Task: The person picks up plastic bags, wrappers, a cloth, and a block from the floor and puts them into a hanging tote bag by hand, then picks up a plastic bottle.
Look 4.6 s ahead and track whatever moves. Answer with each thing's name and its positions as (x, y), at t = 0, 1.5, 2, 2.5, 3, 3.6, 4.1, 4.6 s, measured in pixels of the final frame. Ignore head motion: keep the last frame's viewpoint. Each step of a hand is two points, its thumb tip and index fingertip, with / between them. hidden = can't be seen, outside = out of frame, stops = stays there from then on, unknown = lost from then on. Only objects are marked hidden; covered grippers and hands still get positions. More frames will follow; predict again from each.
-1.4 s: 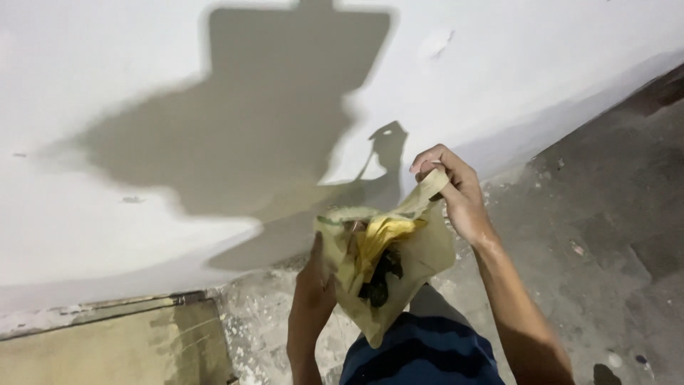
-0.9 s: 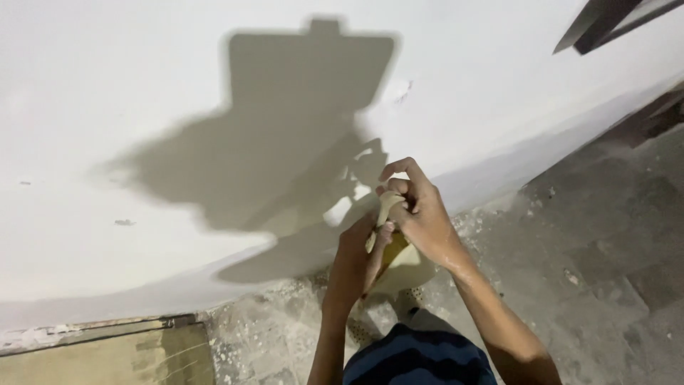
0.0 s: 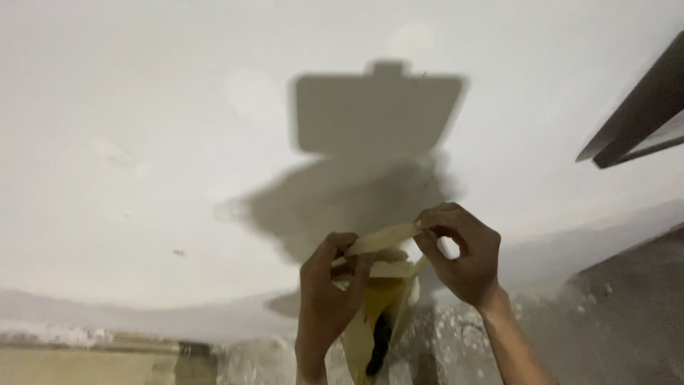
cream tote bag with green print: (379, 315) outside outside outside outside outside outside (378, 346)
left hand: (367, 256)/(362, 244) outside outside outside outside outside (352, 376)/(351, 374) (360, 378)/(357, 374)
right hand: (419, 232)/(424, 222) outside outside outside outside outside (419, 357)/(420, 352) (394, 308)/(391, 293)

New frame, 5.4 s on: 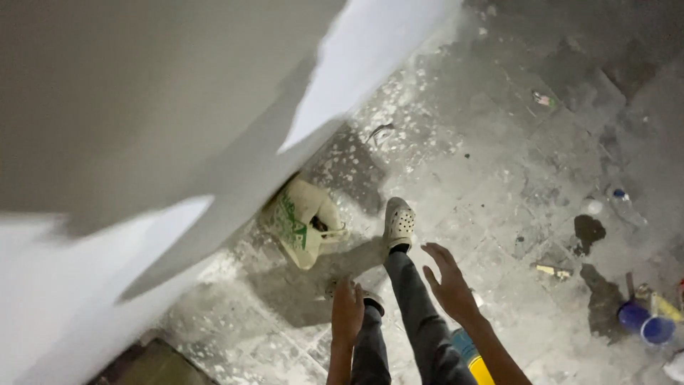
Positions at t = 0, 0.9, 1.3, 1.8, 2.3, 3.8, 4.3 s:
cream tote bag with green print: (302, 220) (302, 220) (307, 214) (322, 197) (385, 233) outside outside
small dark and silver wrapper: (379, 134) (379, 134) (393, 177) (358, 232) (373, 278) hidden hidden
left hand: (358, 287)/(351, 276) (344, 247)/(333, 227) (328, 249)/(325, 252) (334, 228)/(326, 224) (368, 300)/(358, 276) unknown
right hand: (425, 269)/(423, 248) (390, 149)/(381, 134) (389, 183)/(393, 171) (361, 233)/(365, 239) (371, 277)/(377, 274) outside outside

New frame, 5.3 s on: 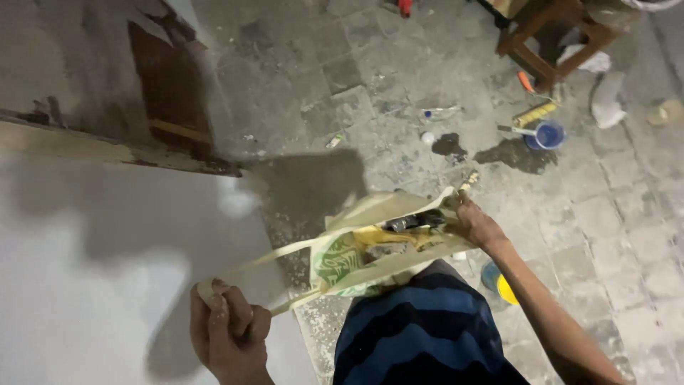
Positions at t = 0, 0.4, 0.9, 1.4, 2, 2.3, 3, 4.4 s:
cream tote bag with green print: (379, 244) (364, 164) (333, 110) (269, 99) (265, 92) (281, 95) (290, 109) (326, 74)
left hand: (220, 297)/(225, 287) (258, 223)/(261, 209) (306, 146)/(317, 153) (271, 112)/(286, 122) (264, 116)/(276, 118) (286, 117)/(288, 118) (272, 135)/(276, 135) (265, 108)/(278, 108)
right hand: (446, 227)/(449, 200) (453, 140)/(452, 140) (355, 126)/(348, 108) (346, 132)/(345, 122) (346, 113)/(341, 106) (342, 124)/(336, 115) (347, 136)/(347, 135) (376, 72)/(376, 70)

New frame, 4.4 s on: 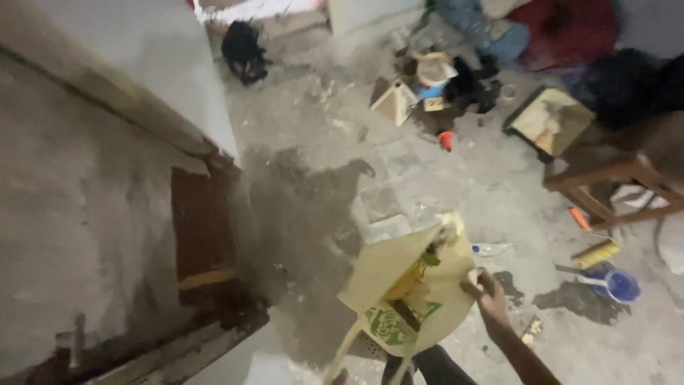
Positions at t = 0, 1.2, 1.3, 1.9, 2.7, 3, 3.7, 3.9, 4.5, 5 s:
cream tote bag with green print: (408, 289) outside outside outside outside outside outside outside hidden hidden
left hand: (344, 360)/(354, 344) outside outside outside outside outside outside unknown
right hand: (464, 280)/(460, 271) (346, 374)/(344, 355) (362, 375)/(365, 353) (399, 371)/(390, 344) outside outside outside unknown

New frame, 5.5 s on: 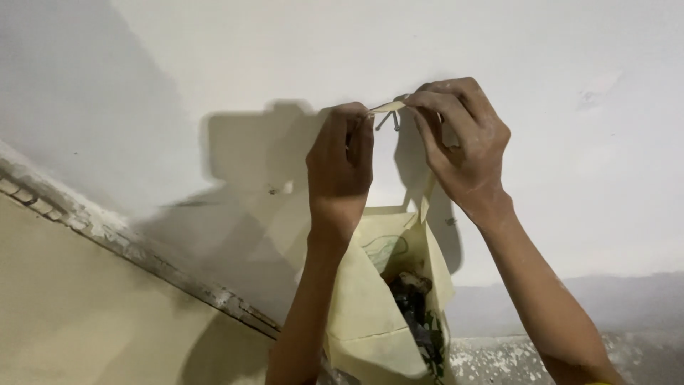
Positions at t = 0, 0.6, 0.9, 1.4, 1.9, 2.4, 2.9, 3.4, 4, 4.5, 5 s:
left hand: (371, 118)/(363, 116) (385, 134)/(375, 133) (391, 143)/(376, 140) (392, 164)/(377, 153) (370, 242)/(357, 218) (395, 341)/(389, 307) outside outside outside outside unknown
right hand: (415, 108)/(415, 98) (406, 130)/(411, 117) (404, 135)/(412, 122) (405, 154)/(417, 139) (421, 231)/(445, 207) (453, 355)/(484, 322) outside outside unknown

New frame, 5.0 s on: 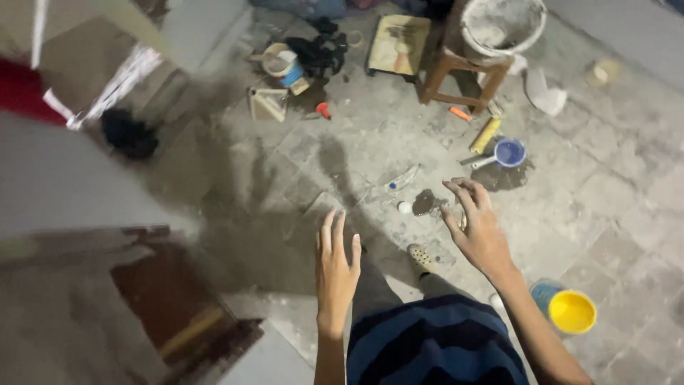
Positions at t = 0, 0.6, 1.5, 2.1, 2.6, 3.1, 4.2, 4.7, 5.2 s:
clear plastic bag with green straw and blue cap: (402, 179) (402, 179) (399, 181) (423, 175) (463, 201) (520, 374) outside outside outside
left hand: (357, 238)/(341, 213) (345, 153)/(344, 134) (367, 179)/(368, 169) (370, 181)/(372, 169) (407, 185)/(422, 162) (472, 299)/(511, 294) outside outside outside
right hand: (443, 209)/(447, 182) (396, 172)/(403, 164) (389, 191)/(394, 187) (408, 190)/(417, 184) (440, 224)/(461, 213) (475, 368)/(502, 381) outside outside outside

